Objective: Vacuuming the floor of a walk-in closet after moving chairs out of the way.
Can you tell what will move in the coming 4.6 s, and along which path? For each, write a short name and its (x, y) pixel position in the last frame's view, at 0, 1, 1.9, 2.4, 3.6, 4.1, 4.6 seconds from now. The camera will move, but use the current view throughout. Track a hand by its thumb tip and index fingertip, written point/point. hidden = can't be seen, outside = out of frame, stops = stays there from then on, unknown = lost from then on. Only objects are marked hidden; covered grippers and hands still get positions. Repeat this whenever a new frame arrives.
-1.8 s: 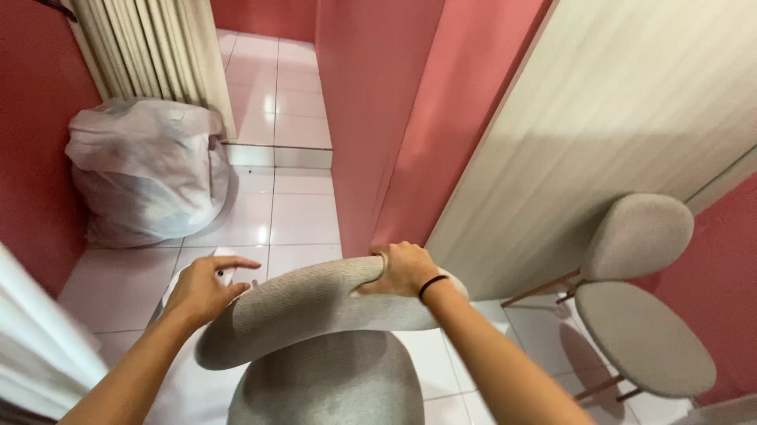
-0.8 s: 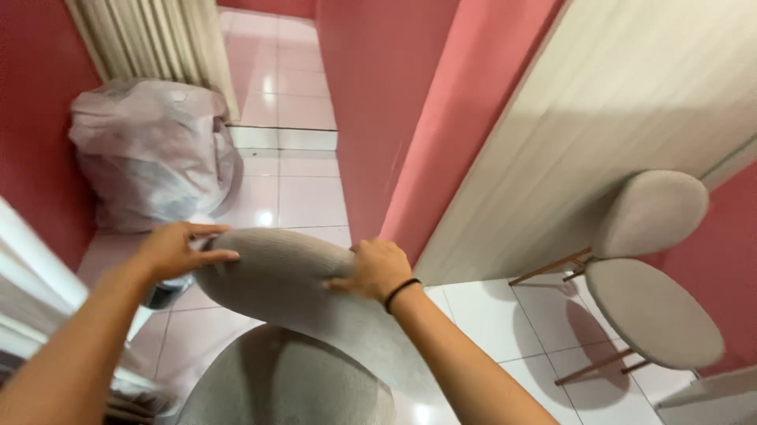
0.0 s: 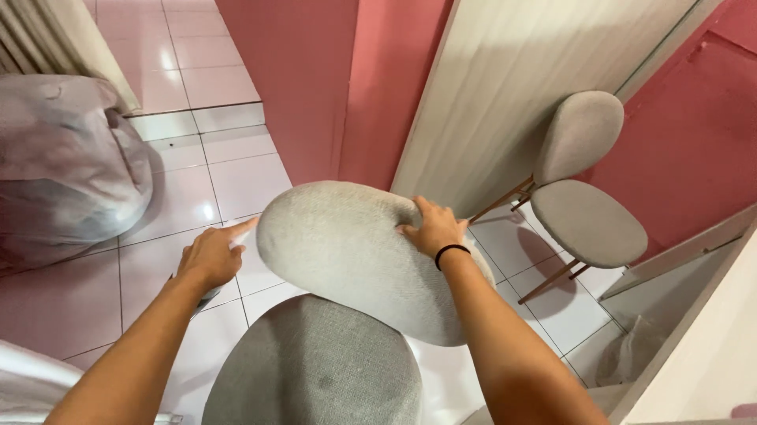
grey upholstered chair: (337, 313) (432, 281) (476, 282) (460, 262) (462, 204) (460, 169) (466, 164)
white stick vacuum cleaner: (211, 293) (287, 294) (347, 286) (338, 263) (346, 212) (364, 172) (366, 175)
left hand: (238, 249)/(255, 218) (301, 253)/(299, 226) (373, 250)/(371, 221) (373, 224)/(358, 195) (379, 189)/(363, 188) (401, 150)/(387, 147) (409, 147)/(389, 145)
right hand: (397, 233)/(414, 203) (508, 221)/(493, 192) (550, 274)/(539, 231) (497, 244)/(513, 213) (454, 236)/(463, 216) (411, 259)/(433, 251) (418, 280)/(442, 246)

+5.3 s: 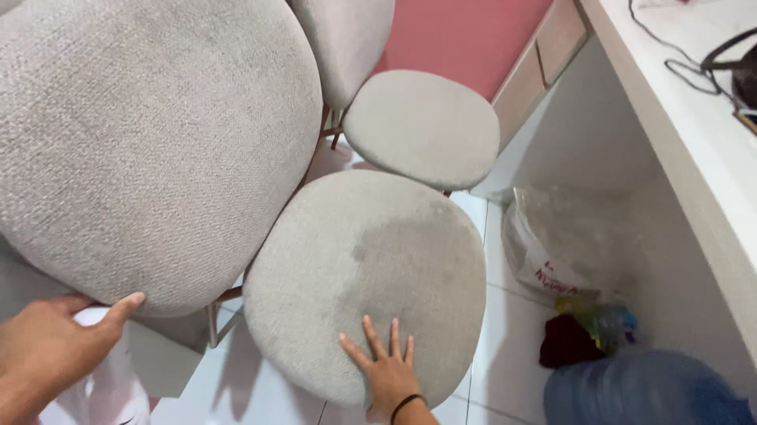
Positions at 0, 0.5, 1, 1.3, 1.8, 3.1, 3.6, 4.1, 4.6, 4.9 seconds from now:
grey upholstered chair: (284, 218) (295, 220) (405, 263) (405, 263) (405, 263) (405, 263) (405, 263) (405, 263) hidden hidden
white stick vacuum cleaner: (104, 390) (77, 396) outside hidden hidden hidden outside outside hidden hidden
left hand: (129, 309)/(92, 327) (107, 337)/(92, 341) outside unknown
right hand: (371, 419)/(336, 342) (385, 392)/(359, 371) outside outside outside unknown

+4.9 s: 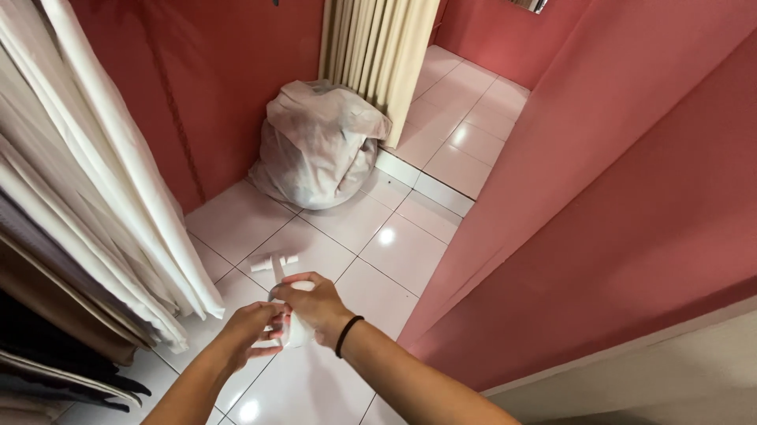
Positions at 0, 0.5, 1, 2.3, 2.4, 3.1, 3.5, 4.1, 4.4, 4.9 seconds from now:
white stick vacuum cleaner: (293, 321) (292, 295) (280, 249) (268, 226) (265, 224) (240, 197) (265, 206) (265, 186) (274, 182) (281, 180)
left hand: (278, 310)/(284, 315) (290, 312)/(297, 329) (318, 279)/(312, 257) (273, 255)/(272, 252) (270, 251)/(268, 248) (223, 225)/(229, 227) (221, 224)/(225, 219) (224, 195)/(231, 199) (220, 188)/(226, 191) (220, 185)/(225, 190)
right hand: (276, 292)/(285, 284) (286, 294)/(293, 292) (301, 234)/(303, 239) (270, 232)/(277, 236) (267, 228)/(275, 224) (240, 214)/(241, 193) (273, 229)/(268, 208) (270, 204)/(265, 184) (277, 201)/(272, 180) (288, 195)/(281, 175)

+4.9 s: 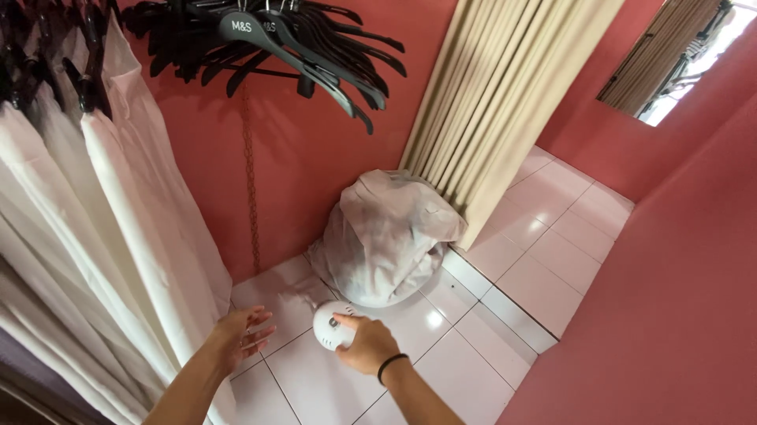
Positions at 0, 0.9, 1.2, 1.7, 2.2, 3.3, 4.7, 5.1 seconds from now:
white stick vacuum cleaner: (334, 325) (354, 335) (373, 326) (397, 313) (361, 294) (363, 323) (338, 311) (312, 310)
left hand: (257, 311)/(261, 314) (232, 303)/(241, 300) (238, 303)/(247, 302) (259, 288)/(266, 287) (251, 288)/(258, 287) (258, 290)/(266, 292) (247, 318)/(253, 319) (241, 325)/(245, 328)
right hand: (338, 351)/(334, 317) (355, 329)/(363, 303) (386, 315)/(384, 299) (424, 300)/(417, 281) (381, 297)/(381, 274) (376, 331)/(377, 306) (358, 339)/(349, 309) (317, 337)/(326, 303)

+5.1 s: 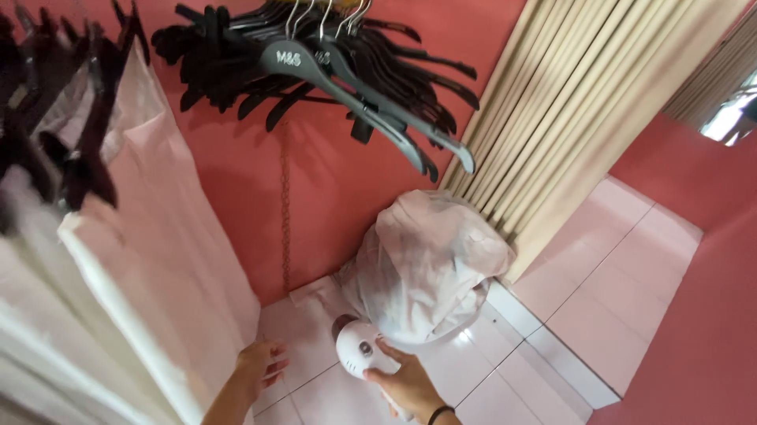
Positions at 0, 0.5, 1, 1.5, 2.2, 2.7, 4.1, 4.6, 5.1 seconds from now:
white stick vacuum cleaner: (358, 346) (367, 391) outside outside (320, 361) (295, 363) outside outside (233, 418)
left hand: (276, 343)/(280, 346) (258, 355)/(265, 355) (278, 388)/(280, 370) outside/(291, 401) (332, 368)/(356, 387) (320, 355)/(332, 369) outside/(251, 418) outside outside
right hand: (364, 378)/(372, 338) (384, 418)/(392, 381) outside outside (331, 405)/(329, 395) (331, 404)/(311, 383) (431, 423)/(411, 406) outside/(451, 405) outside/(476, 417)

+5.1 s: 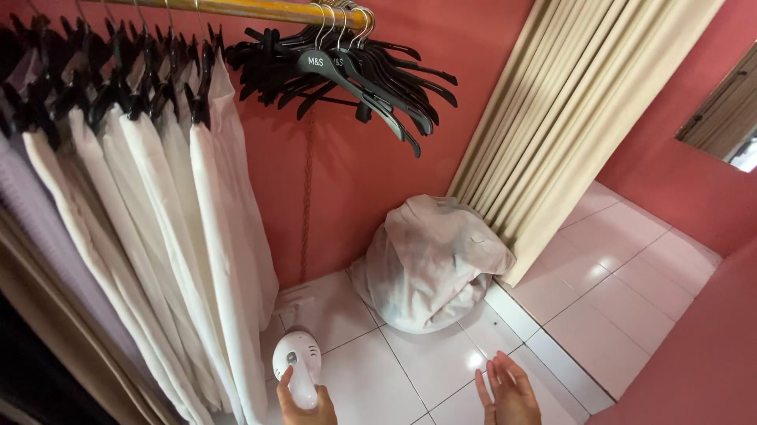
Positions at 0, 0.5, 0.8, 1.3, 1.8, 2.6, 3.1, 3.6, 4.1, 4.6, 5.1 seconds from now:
white stick vacuum cleaner: (297, 357) (305, 337) (297, 336) (264, 372) (234, 422) (272, 405) (271, 370) (271, 343) (257, 350) outside outside
left hand: (317, 385)/(290, 366) (325, 358)/(298, 341) (301, 364)/(282, 338) (258, 395)/(254, 356) outside/(216, 409) outside/(259, 405) unknown
right hand: (497, 378)/(498, 358) (524, 403)/(522, 376) (536, 410)/(530, 381) (494, 399)/(482, 378) (438, 412)/(427, 383) (462, 389)/(449, 381) (530, 366)/(528, 356) unknown

